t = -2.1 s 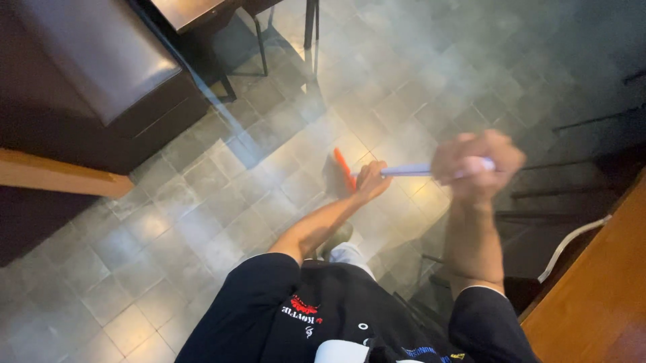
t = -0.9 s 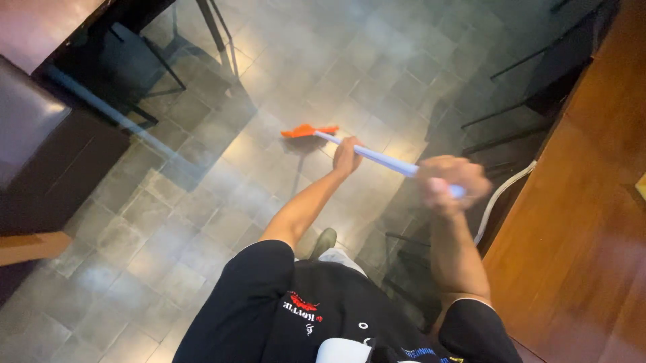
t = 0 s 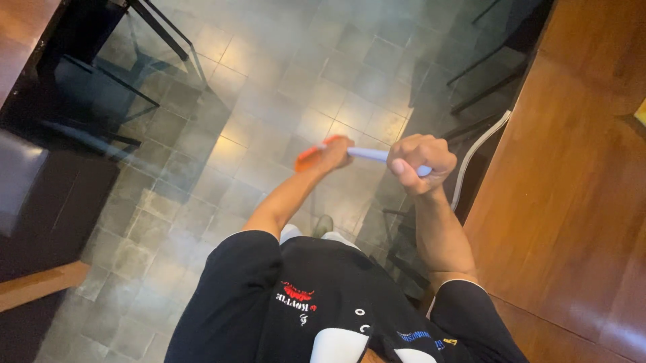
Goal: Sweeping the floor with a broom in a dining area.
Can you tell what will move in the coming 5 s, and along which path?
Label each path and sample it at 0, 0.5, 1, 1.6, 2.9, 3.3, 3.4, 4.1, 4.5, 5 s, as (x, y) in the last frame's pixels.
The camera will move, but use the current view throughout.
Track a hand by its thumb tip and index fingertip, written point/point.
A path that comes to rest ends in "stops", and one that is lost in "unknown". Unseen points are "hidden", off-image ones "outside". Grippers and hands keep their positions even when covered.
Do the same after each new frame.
broom with orange head and pale blue handle: (352, 152) (389, 158) (355, 139) (293, 58) (256, 44) (216, 94) (216, 97) (239, 40) (192, 57) outside
left hand: (350, 153)/(350, 151) (391, 164)/(390, 160) (370, 155)/(372, 146) (321, 85)/(316, 79) (299, 67)/(293, 69) (250, 112)/(249, 114) (246, 114)/(244, 118) (284, 64)/(281, 70) (221, 79)/(221, 82) (261, 17)/(259, 22)
right hand: (396, 157)/(415, 173) (512, 163)/(528, 179) (341, 94)/(361, 110) (320, 31)/(335, 36) outside outside/(257, 1) (220, 0)/(242, 20) outside outside outside

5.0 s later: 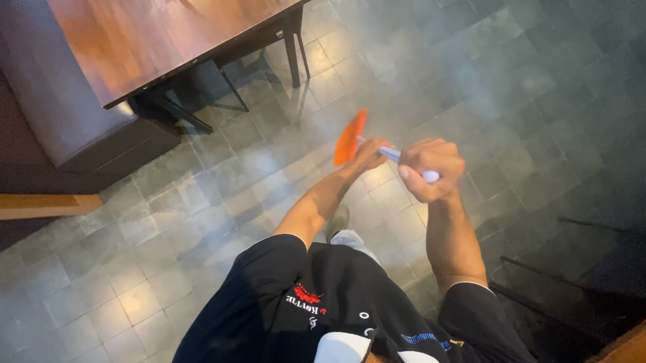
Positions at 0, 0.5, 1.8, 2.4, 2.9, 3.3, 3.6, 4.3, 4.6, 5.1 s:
broom with orange head and pale blue handle: (384, 151) (379, 126) (406, 198) (419, 214) (494, 216) (495, 293) (486, 254) (539, 262) (503, 269) (511, 207)
left hand: (391, 151)/(387, 152) (376, 131)/(379, 134) (407, 202)/(400, 197) (412, 212)/(408, 213) (479, 209)/(472, 208) (466, 296)/(453, 283) (449, 251)/(452, 249) (489, 270)/(494, 269) (461, 290)/(453, 276) (470, 218)/(472, 217)
right hand: (403, 162)/(420, 175) (524, 77)/(519, 88) (634, 235)/(629, 237) (472, 248)/(479, 263) (625, 311)/(608, 315) outside (591, 308)/(602, 329) outside outside/(640, 285) (631, 236)/(609, 248)

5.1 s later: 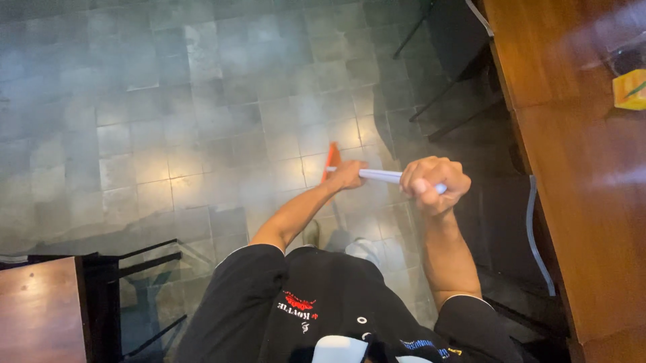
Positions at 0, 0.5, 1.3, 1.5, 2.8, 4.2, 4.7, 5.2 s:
broom with orange head and pale blue handle: (365, 173) (470, 185) (450, 150) (501, 148) (506, 132) (484, 79) (482, 80) (458, 59)
left hand: (366, 177)/(365, 175) (465, 195)/(464, 193) (426, 161)/(423, 161) (466, 163)/(465, 162) (475, 156)/(481, 153) (475, 113)/(469, 112) (457, 109)/(457, 106) (433, 79)/(425, 85)
right hand: (418, 177)/(423, 189) (605, 165)/(599, 176) (584, 131)/(580, 137) outside outside outside (555, 31)/(566, 38) outside/(596, 11)

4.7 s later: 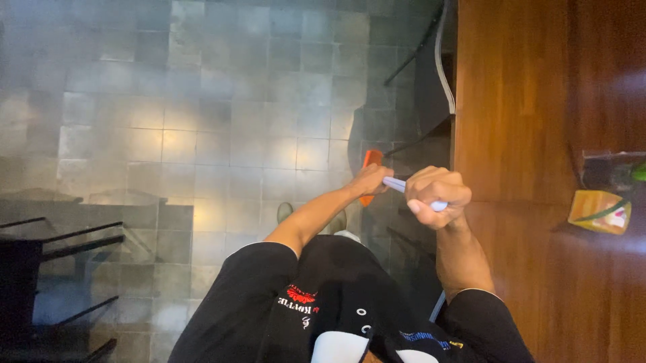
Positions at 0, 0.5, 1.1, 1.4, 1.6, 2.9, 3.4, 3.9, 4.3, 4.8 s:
broom with orange head and pale blue handle: (389, 182) (364, 155) (399, 181) (361, 173) (342, 165) (270, 254) (243, 202) (236, 232) (219, 188) (193, 201)
left hand: (388, 185)/(388, 181) (366, 148)/(358, 152) (407, 182)/(402, 180) (367, 171)/(364, 168) (345, 159)/(343, 157) (282, 223)/(280, 226) (255, 167)/(259, 173) (248, 219)/(249, 219) (234, 170)/(227, 170) (212, 171)/(218, 179)
right hand: (411, 196)/(425, 205) (451, 180)/(460, 189) (431, 150)/(446, 158) (398, 155)/(411, 161) (384, 155)/(395, 158) (251, 262)/(271, 248) (265, 204)/(267, 189) (198, 182)/(218, 172) (183, 176)/(207, 163) (149, 161)/(166, 143)

